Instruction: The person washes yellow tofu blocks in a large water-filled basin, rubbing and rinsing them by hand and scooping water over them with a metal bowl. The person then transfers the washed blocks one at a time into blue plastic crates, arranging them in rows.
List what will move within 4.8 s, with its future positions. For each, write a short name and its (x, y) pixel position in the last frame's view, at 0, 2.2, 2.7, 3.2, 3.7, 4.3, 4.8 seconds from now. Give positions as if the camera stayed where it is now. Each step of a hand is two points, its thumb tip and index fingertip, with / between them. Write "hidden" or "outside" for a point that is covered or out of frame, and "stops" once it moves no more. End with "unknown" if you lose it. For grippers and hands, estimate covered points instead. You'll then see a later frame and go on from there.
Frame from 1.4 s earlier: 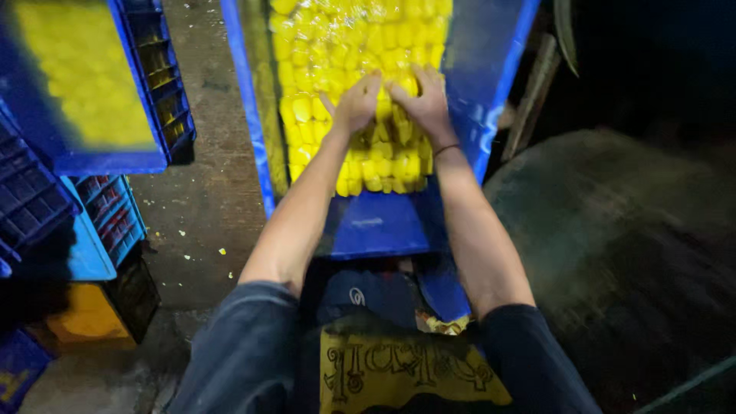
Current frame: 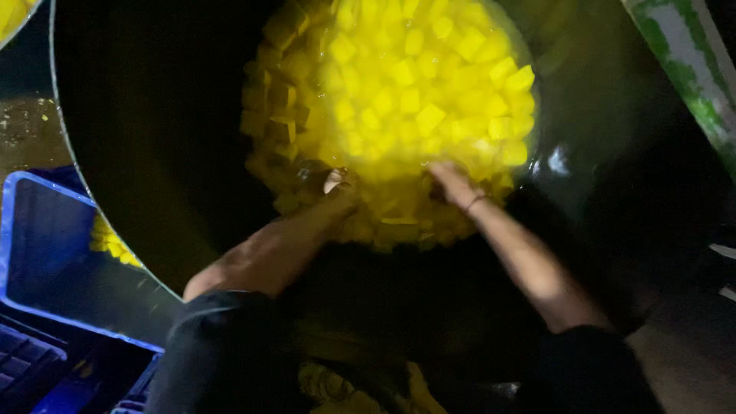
stack of yellow tofu blocks: hidden hidden (148, 298) (155, 251) hidden hidden hidden
yellow tofu block: hidden (267, 179) (117, 273) hidden hidden hidden hidden
right hand: (423, 184)/(419, 172) (257, 178)/(243, 154) (140, 339)/(84, 300) (121, 278)/(119, 250) (140, 261)/(146, 240) (354, 222)/(364, 190) (408, 176)/(406, 171)

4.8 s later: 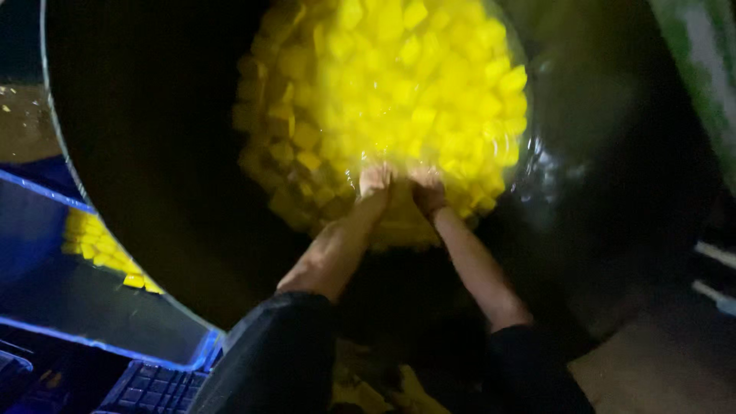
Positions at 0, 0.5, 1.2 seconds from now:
yellow tofu block: hidden (399, 137) (391, 99)
left hand: (386, 183)/(386, 179) (388, 145)/(407, 122) (398, 106)/(383, 64)
right hand: (406, 167)/(404, 162) (428, 99)/(432, 96) (427, 78)/(427, 58)

